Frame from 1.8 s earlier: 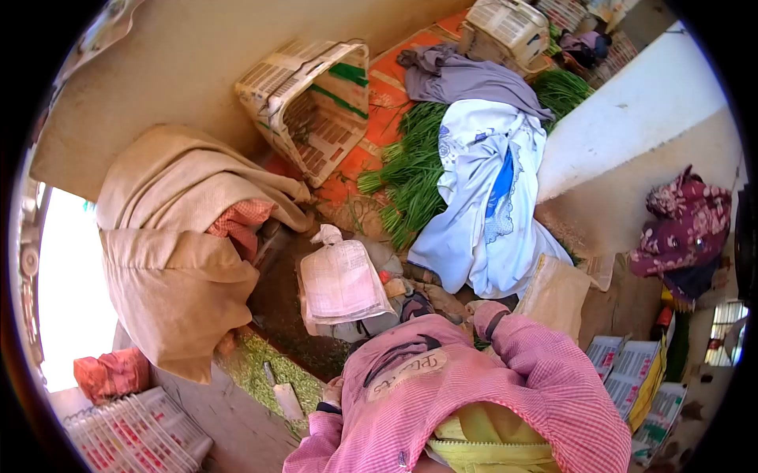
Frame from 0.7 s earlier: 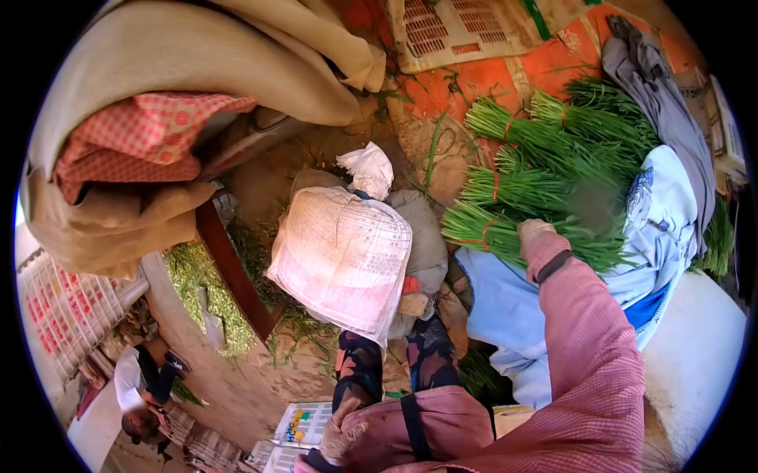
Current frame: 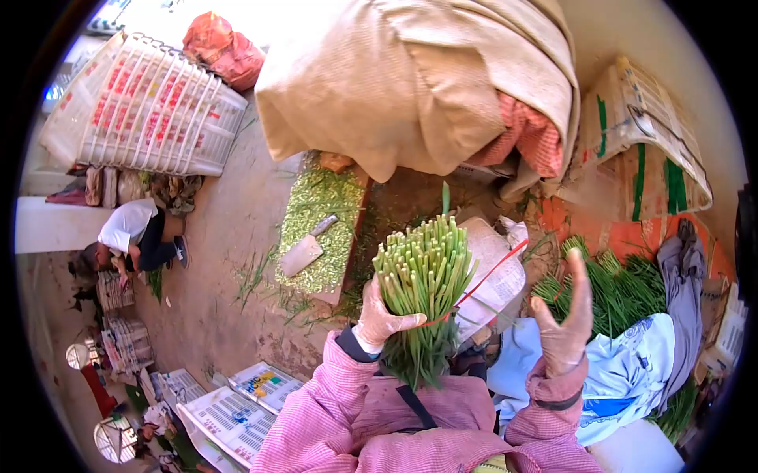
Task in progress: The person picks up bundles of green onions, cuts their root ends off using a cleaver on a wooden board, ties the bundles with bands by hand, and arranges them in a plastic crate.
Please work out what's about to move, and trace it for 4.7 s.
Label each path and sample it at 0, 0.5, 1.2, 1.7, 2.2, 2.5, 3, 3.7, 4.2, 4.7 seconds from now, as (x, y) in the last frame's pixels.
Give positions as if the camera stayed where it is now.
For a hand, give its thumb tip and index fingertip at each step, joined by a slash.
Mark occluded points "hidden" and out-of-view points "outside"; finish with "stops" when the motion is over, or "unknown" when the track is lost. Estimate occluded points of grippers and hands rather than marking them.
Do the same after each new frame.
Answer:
green onion bundle with red band: (422, 302) (219, 282) (260, 259) (260, 245) (269, 261) (268, 258) (267, 263) (255, 295) (256, 373) (216, 416)
metal cleaver: (304, 252) (304, 252) (302, 253) (308, 242) (319, 245) (324, 247) (332, 245) (311, 235) stops
left hand: (425, 319)/(408, 261) (254, 323)/(239, 277) (298, 282)/(283, 265) (300, 262)/(282, 248) (322, 261)/(305, 244) (321, 259)/(306, 245) (322, 257)/(309, 246) (338, 305)/(343, 302) (371, 401)/(374, 392) (371, 416)/(374, 409)
right hand: (531, 298)/(577, 256) (251, 333)/(257, 304) (320, 236)/(317, 233) (322, 255)/(322, 247) (332, 256)/(336, 249) (337, 253)/(342, 249) (340, 251)/(345, 252) (229, 284)/(230, 274) (212, 269)/(204, 251) (214, 398)/(220, 389)

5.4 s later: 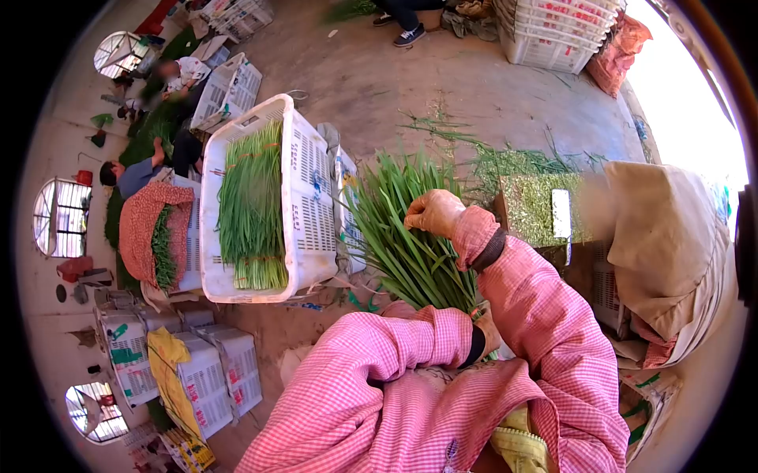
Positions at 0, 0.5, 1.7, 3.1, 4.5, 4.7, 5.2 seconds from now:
green onion bundle with red band: (415, 242) (412, 257) (468, 309) (456, 233) (433, 235) (444, 244) (436, 227)
left hand: (485, 342)/(487, 340) (422, 257)/(432, 207) (471, 383)/(452, 322) (455, 261)/(420, 207) (441, 224)/(422, 193) (446, 226)/(416, 197) (427, 219)/(389, 189)
right hand: (406, 222)/(408, 217) (490, 196)/(510, 154) (511, 164)/(505, 164) (380, 284)/(390, 300) (474, 266)/(475, 251) (494, 287)/(489, 284) (450, 292)/(451, 300)

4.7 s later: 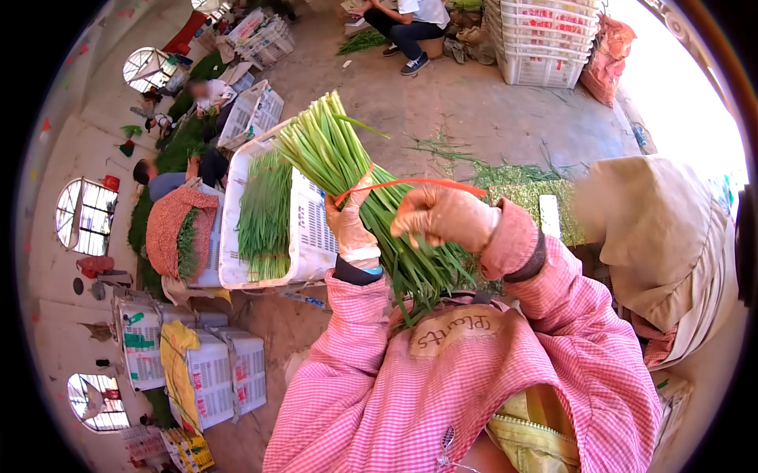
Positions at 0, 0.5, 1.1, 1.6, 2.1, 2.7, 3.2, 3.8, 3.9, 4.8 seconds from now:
green onion bundle with red band: (373, 195) (371, 188) (369, 195) (381, 192) (384, 186) (385, 184) (377, 174) (395, 169) (399, 182) (377, 280)
single green onion stalk: hidden (412, 284) (475, 277) (412, 300) (429, 303) (402, 304) (437, 200) hidden hidden hidden
left hand: (369, 180)/(354, 165) (360, 179)/(341, 164) (343, 169)/(326, 170) (344, 171)/(348, 163) (351, 184)/(350, 166) (372, 190)/(349, 162) (390, 212)/(360, 180) (375, 226)/(413, 218) (348, 231)/(364, 194) (360, 297)/(355, 280)
right hand: (401, 217)/(406, 222) (393, 245)/(398, 255) (483, 295)/(495, 292) (424, 300)/(425, 303) (435, 305)/(426, 293) (405, 302)/(406, 293) (438, 241)/(429, 247) (425, 217)/(394, 236) (402, 231)/(382, 237) (403, 302)/(398, 299)

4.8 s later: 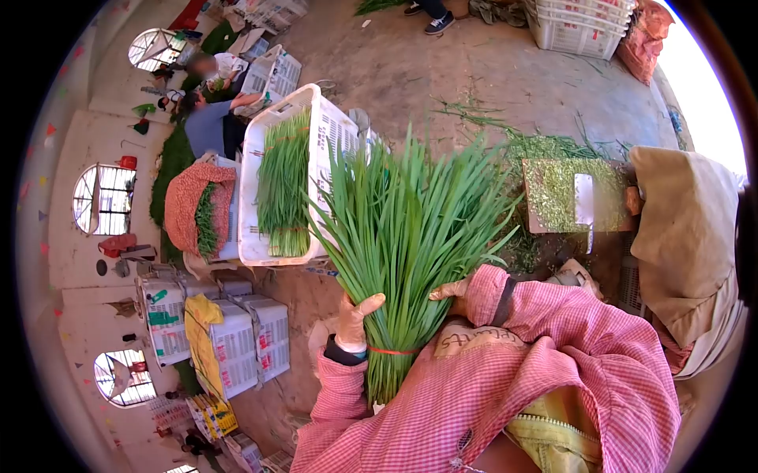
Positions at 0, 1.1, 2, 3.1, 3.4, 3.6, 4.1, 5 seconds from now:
green onion bundle with red band: (400, 272) (411, 225) (302, 217) (320, 218) (344, 202) (345, 207) (342, 212) (330, 220)
left hand: (380, 297)/(376, 275) (381, 262)/(402, 265) (289, 219)/(295, 210) (299, 206)/(316, 198) (318, 192)/(337, 186) (316, 191)/(340, 185) (314, 197)/(342, 194) (305, 215)/(334, 200)
right hand: (427, 295)/(422, 288) (425, 245)/(407, 258) (308, 233)/(325, 217) (451, 187)/(489, 161) (359, 247)/(381, 209) (335, 235)/(336, 209) (379, 266)/(389, 222) (339, 203)/(341, 182)

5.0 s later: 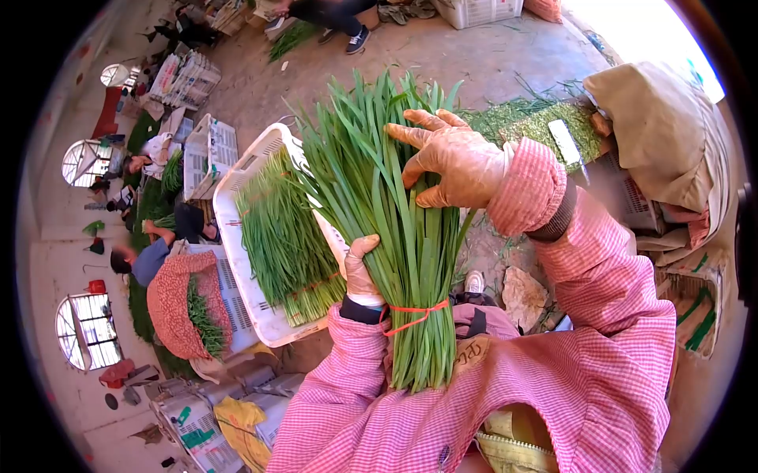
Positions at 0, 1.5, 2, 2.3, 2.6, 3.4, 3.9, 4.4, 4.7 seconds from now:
green onion bundle with red band: (403, 236) (386, 242) (395, 219) (382, 252) (407, 255) (441, 243) (310, 244) (260, 253) (230, 250)
left hand: (373, 241)/(394, 214) (352, 250)/(377, 234) (337, 230)/(350, 212) (354, 254)/(373, 240) (397, 238)/(390, 224) (358, 294)/(356, 277) (289, 245)/(311, 242) (251, 250)/(264, 242) (225, 257)/(232, 244)
right hand: (425, 204)/(413, 181) (424, 239)/(426, 211) (419, 255)/(403, 253) (428, 293)/(401, 298) (406, 244)/(413, 222) (445, 282)/(444, 259) (338, 298)/(369, 264) (330, 303)/(332, 291) (276, 280)/(278, 255)

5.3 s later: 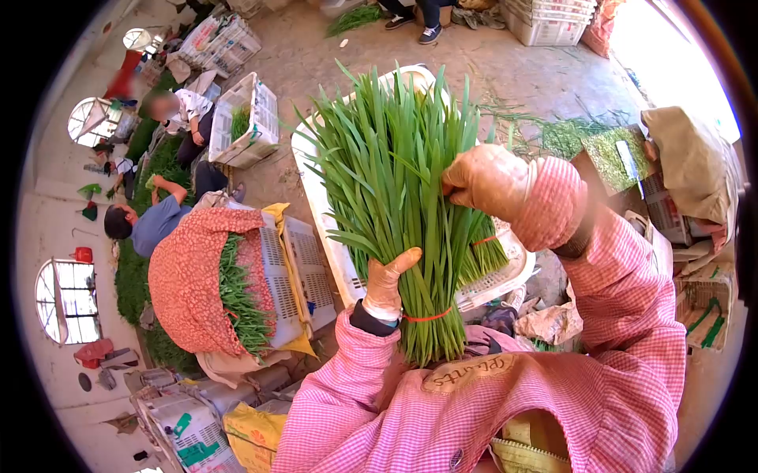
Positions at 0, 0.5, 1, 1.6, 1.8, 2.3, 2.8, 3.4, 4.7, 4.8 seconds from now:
green onion bundle with red band: (409, 213) (350, 190) (363, 243) (360, 227) (365, 221) (361, 233) hidden hidden hidden hidden
left hand: (416, 253)/(411, 224) (326, 158)/(349, 156) (350, 232)/(347, 233) (381, 221)/(337, 214) (373, 226)/(341, 219) (359, 223)/(334, 215) (404, 217)/(373, 205) (540, 198)/(528, 196) (637, 232)/(628, 224) (640, 252)/(631, 244)
right hand: (458, 201)/(452, 191) (579, 243)/(592, 213) (511, 279)/(517, 253) (370, 303)/(393, 263) (378, 291)/(389, 267) (377, 270)/(387, 256) (540, 342)/(539, 333) (551, 373)/(543, 375) (634, 362)/(629, 363) (644, 360)/(642, 360)

